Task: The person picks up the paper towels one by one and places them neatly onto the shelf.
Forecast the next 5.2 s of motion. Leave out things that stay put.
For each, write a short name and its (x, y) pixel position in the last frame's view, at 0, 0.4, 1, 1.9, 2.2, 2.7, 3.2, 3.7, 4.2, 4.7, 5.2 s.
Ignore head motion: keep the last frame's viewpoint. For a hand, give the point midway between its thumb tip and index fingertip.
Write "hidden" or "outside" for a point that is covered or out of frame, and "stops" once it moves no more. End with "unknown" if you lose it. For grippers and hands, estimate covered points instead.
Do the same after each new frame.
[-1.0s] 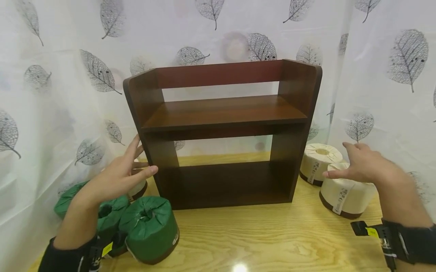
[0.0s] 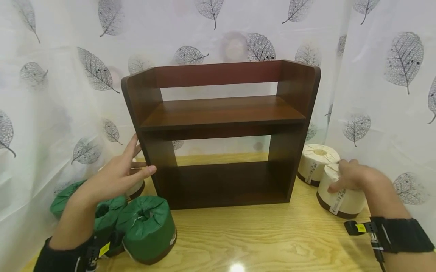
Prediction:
cream-wrapped paper roll: (343, 191) (343, 193) (342, 184) (323, 193) (303, 199) (266, 199) (256, 181) (252, 165) (247, 167) (252, 169) (254, 170)
right hand: (336, 178) (336, 176) (333, 168) (318, 180) (297, 190) (261, 190) (253, 176) (248, 161) (245, 162) (249, 162) (249, 163)

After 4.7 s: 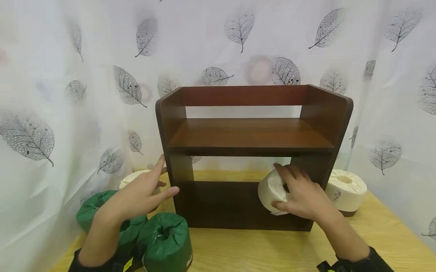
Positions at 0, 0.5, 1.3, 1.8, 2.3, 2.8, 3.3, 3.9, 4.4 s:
right hand: (273, 183) (273, 184) (271, 186) (268, 183) (269, 180) (271, 181) (268, 184) (275, 186) (282, 187)

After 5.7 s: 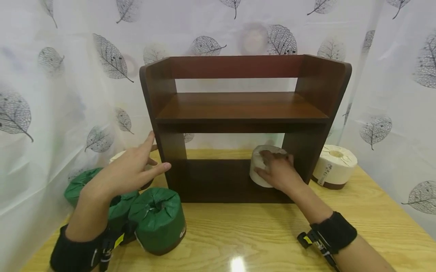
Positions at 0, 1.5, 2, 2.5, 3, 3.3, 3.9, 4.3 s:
right hand: (258, 161) (256, 163) (257, 164) (257, 160) (257, 158) (259, 158) (266, 156) (268, 160)

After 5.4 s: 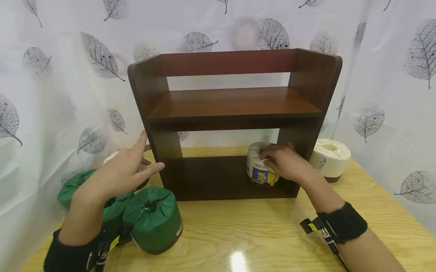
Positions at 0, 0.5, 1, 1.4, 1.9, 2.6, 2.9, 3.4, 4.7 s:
right hand: (262, 161) (273, 160) (266, 161) (271, 162) (280, 163) unknown

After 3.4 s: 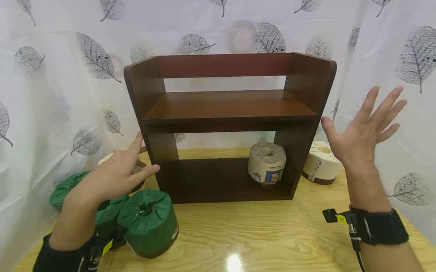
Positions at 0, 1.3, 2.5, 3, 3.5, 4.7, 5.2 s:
left hand: (151, 148) (149, 149) (166, 164) (153, 155) (160, 177) stops
right hand: (350, 103) (304, 153) (306, 153) (305, 153) (307, 148) (313, 143) (313, 145)

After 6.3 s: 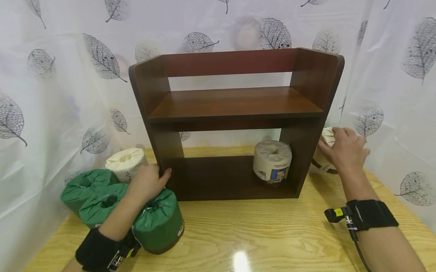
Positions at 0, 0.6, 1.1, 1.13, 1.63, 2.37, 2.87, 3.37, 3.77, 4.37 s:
cream-wrapped paper roll: (332, 150) (334, 139) (340, 128) (341, 127) (353, 117) (382, 102) (386, 101) (365, 109) (330, 122) (291, 140)
right hand: (326, 133) (330, 122) (336, 114) (337, 113) (353, 103) (393, 93) (407, 98) (377, 113) (341, 128) (295, 153)

